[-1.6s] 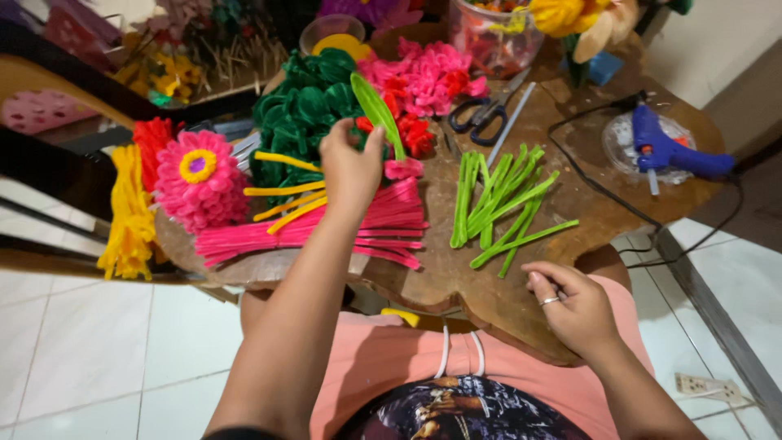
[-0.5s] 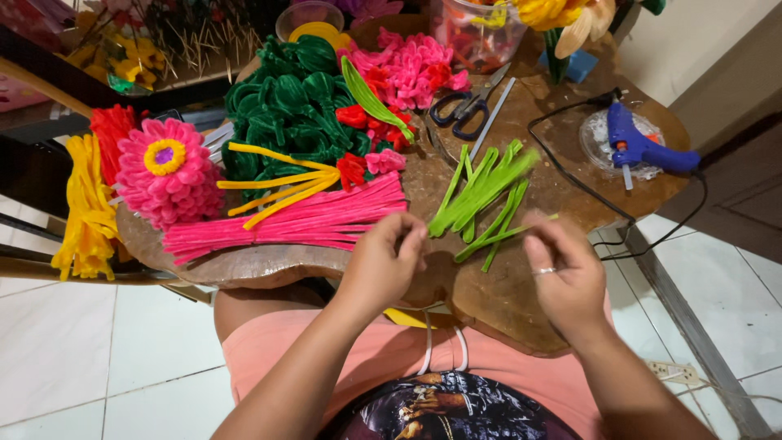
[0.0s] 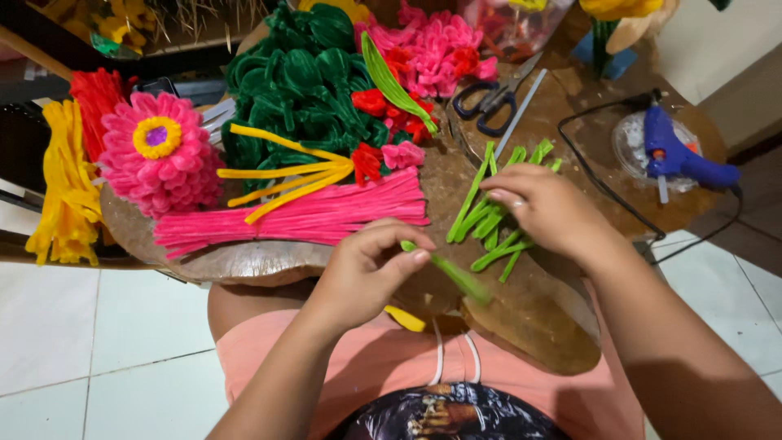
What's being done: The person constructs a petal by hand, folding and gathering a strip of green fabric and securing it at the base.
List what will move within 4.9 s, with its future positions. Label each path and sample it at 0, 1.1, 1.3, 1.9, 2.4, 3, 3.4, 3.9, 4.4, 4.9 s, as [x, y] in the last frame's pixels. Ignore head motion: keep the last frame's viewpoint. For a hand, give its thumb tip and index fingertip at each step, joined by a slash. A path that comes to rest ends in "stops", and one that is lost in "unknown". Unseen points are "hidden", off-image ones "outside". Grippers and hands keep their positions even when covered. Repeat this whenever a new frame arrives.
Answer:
lime green pipe-cleaner bunch: [447, 269] [397, 248] [392, 242] [397, 260] [472, 279] [601, 229] [619, 241] [437, 216] [418, 231] [440, 269]
folded lime green pipe cleaner: hidden [543, 154] [466, 257] [462, 273] [462, 227] hidden hidden hidden hidden hidden
left hand: [425, 255]/[433, 246] [378, 206]/[371, 189] [368, 186]/[362, 182] [402, 199]/[398, 183] [485, 264]/[494, 232] [508, 302]/[512, 268] [507, 344]/[497, 318] [469, 249]/[478, 256] [454, 252]/[458, 236] [453, 280]/[463, 256]
right hand: [489, 191]/[480, 185] [516, 209]/[537, 184] [489, 298]/[482, 289] [491, 308]/[480, 297] [483, 284]/[495, 261] [669, 149]/[631, 173] [738, 114]/[673, 152] [479, 296]/[465, 212] [484, 293]/[484, 272] [515, 333]/[499, 329]

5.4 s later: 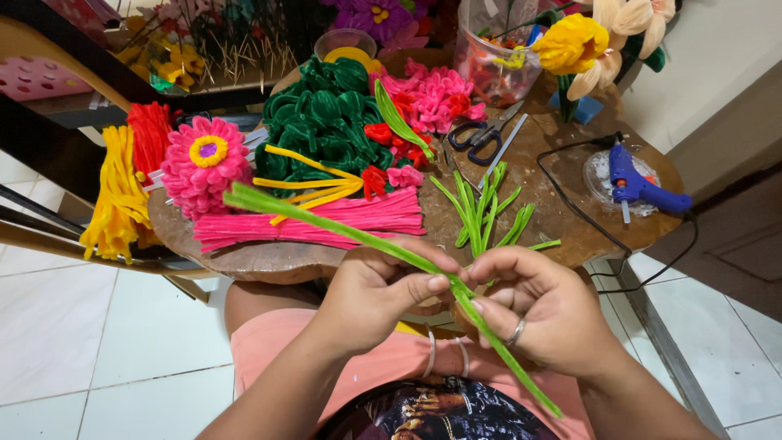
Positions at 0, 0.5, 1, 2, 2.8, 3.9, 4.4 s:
lime green pipe-cleaner bunch: [440, 274] [454, 282] [464, 282] [464, 282] [469, 294] [449, 290] [449, 286]
folded lime green pipe cleaner: [528, 218] [524, 251] hidden hidden hidden hidden hidden
left hand: [447, 280]/[452, 267] [459, 289]/[463, 278] [463, 289]/[475, 278] [465, 286]/[469, 276] [477, 296]/[464, 290] [489, 323]/[494, 299] [487, 309]/[492, 299]
right hand: [475, 306]/[472, 280] [481, 300]/[476, 283] [492, 300]/[489, 292] [497, 333]/[487, 318] [504, 328]/[494, 322] [507, 314]/[512, 349] [500, 308]/[480, 329]

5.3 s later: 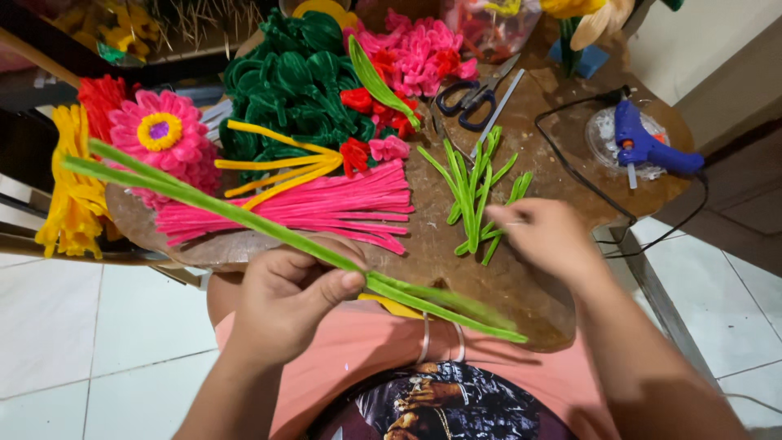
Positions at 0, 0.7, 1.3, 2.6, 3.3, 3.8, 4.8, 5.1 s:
lime green pipe-cleaner bunch: [330, 257] [296, 233] [279, 233] [452, 254] [458, 271] [467, 252] [479, 254] [468, 248]
folded lime green pipe cleaner: [503, 226] [529, 205] [565, 233] [477, 225] [538, 234] [506, 177] hidden hidden
left hand: [357, 276]/[362, 271] [306, 240]/[312, 228] [296, 237]/[294, 235] [492, 289]/[496, 278] [487, 298]/[492, 283] [480, 282]/[483, 270] [492, 282]/[483, 289] [488, 271]/[488, 287]
right hand: [489, 209]/[496, 218] [550, 238]/[545, 227] [621, 257]/[620, 247] [503, 288]/[501, 274] [511, 315]/[496, 307] [496, 289]/[495, 282] [497, 294]/[510, 286] [497, 286]/[501, 274]

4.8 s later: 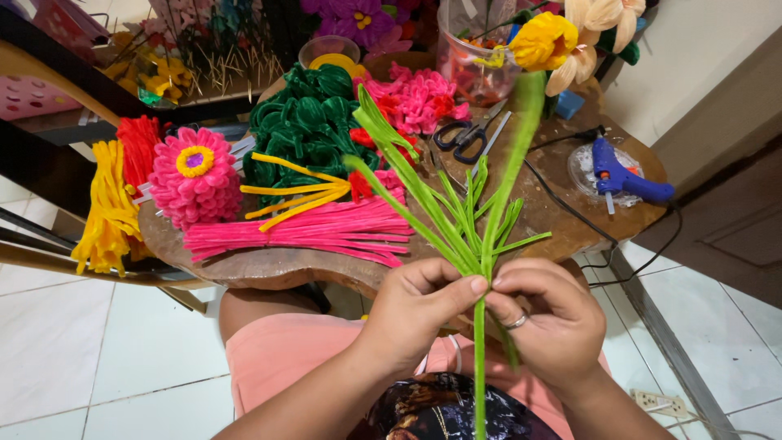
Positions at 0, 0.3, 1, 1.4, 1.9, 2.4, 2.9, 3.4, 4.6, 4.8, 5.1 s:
lime green pipe-cleaner bunch: [470, 260] [461, 257] [472, 263] [476, 266] [472, 275] [475, 269] [474, 267] [473, 265] [492, 266] [499, 242] [504, 255]
left hand: [482, 284]/[475, 291] [479, 275]/[479, 290] [488, 290]/[495, 288] [496, 294]/[498, 291] [496, 312]/[504, 300] [498, 305]/[505, 303] [496, 299]/[494, 309] [492, 298]/[485, 311] [519, 317]/[517, 320] [503, 323]/[489, 326] [530, 354]/[530, 298]
right hand: [486, 295]/[497, 287] [487, 290]/[491, 279] [496, 298]/[500, 289] [494, 303]/[501, 285] [496, 323]/[502, 299] [502, 309]/[501, 292] [500, 316]/[505, 295] [499, 319]/[506, 295] [477, 318]/[456, 258] [464, 273]/[431, 257] [488, 301]/[465, 312]

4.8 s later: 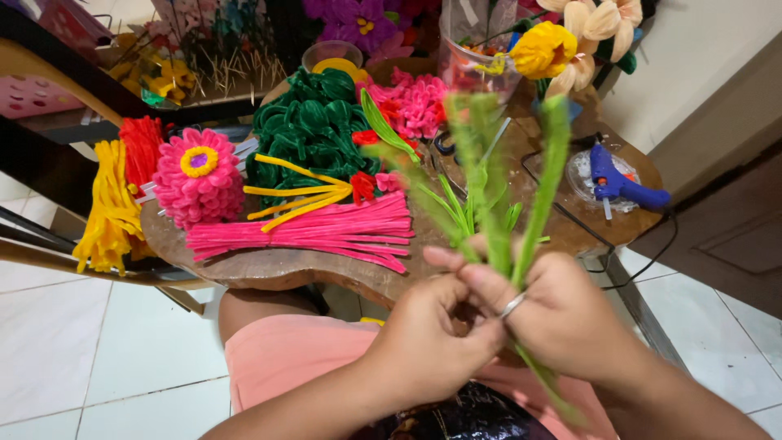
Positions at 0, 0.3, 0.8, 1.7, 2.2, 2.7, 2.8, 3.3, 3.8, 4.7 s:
lime green pipe-cleaner bunch: [499, 244] [504, 257] [475, 262] [432, 249] [435, 246] [428, 239] [427, 237] [443, 256] [437, 240] [457, 261]
left hand: [502, 324]/[488, 327] [529, 353]/[528, 300] [499, 307]/[501, 302] [462, 265]/[447, 291] [460, 260]/[446, 289] [459, 254]/[465, 241] [457, 252]/[465, 237] [470, 260]/[471, 272] [453, 242]/[449, 276] [475, 271]/[483, 278]
right hand: [464, 275]/[432, 259] [489, 300]/[466, 312] [492, 258]/[471, 161] [491, 309]/[468, 288] [496, 296]/[469, 273] [495, 284]/[471, 258] [493, 268]/[476, 259] [487, 263]/[475, 254] [493, 282]/[475, 260] [494, 277]/[476, 277]

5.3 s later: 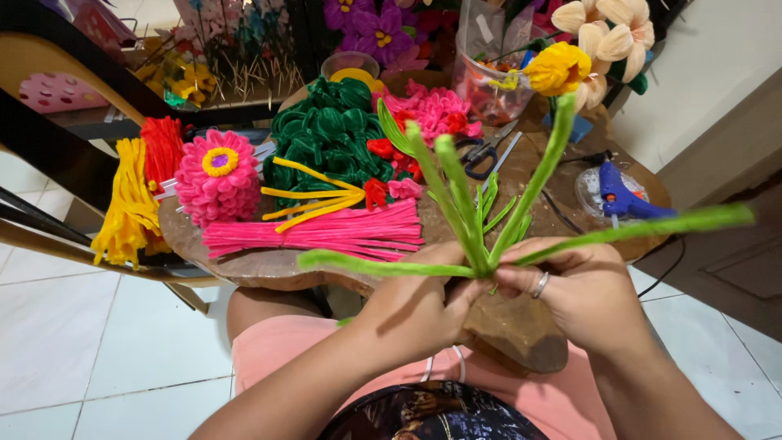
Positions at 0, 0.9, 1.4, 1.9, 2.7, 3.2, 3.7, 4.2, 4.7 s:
lime green pipe-cleaner bunch: [486, 238] [558, 200] [561, 201] [568, 199] [578, 198] [579, 197] [584, 196] [567, 203] [530, 238]
left hand: [487, 280]/[494, 270] [484, 269]/[481, 260] [487, 265]/[483, 245] [476, 265]/[479, 244] [498, 284]/[508, 292] [492, 284]/[512, 304] [487, 291]/[507, 315] [494, 296]/[502, 303] [477, 306]/[483, 327]
right hand: [496, 275]/[499, 262] [526, 237]/[519, 223] [500, 250]/[504, 245] [488, 256]/[490, 240] [545, 202]/[523, 219] [537, 207]/[514, 218] [531, 211]/[507, 223] [510, 231]/[485, 246] [550, 181]/[531, 199]

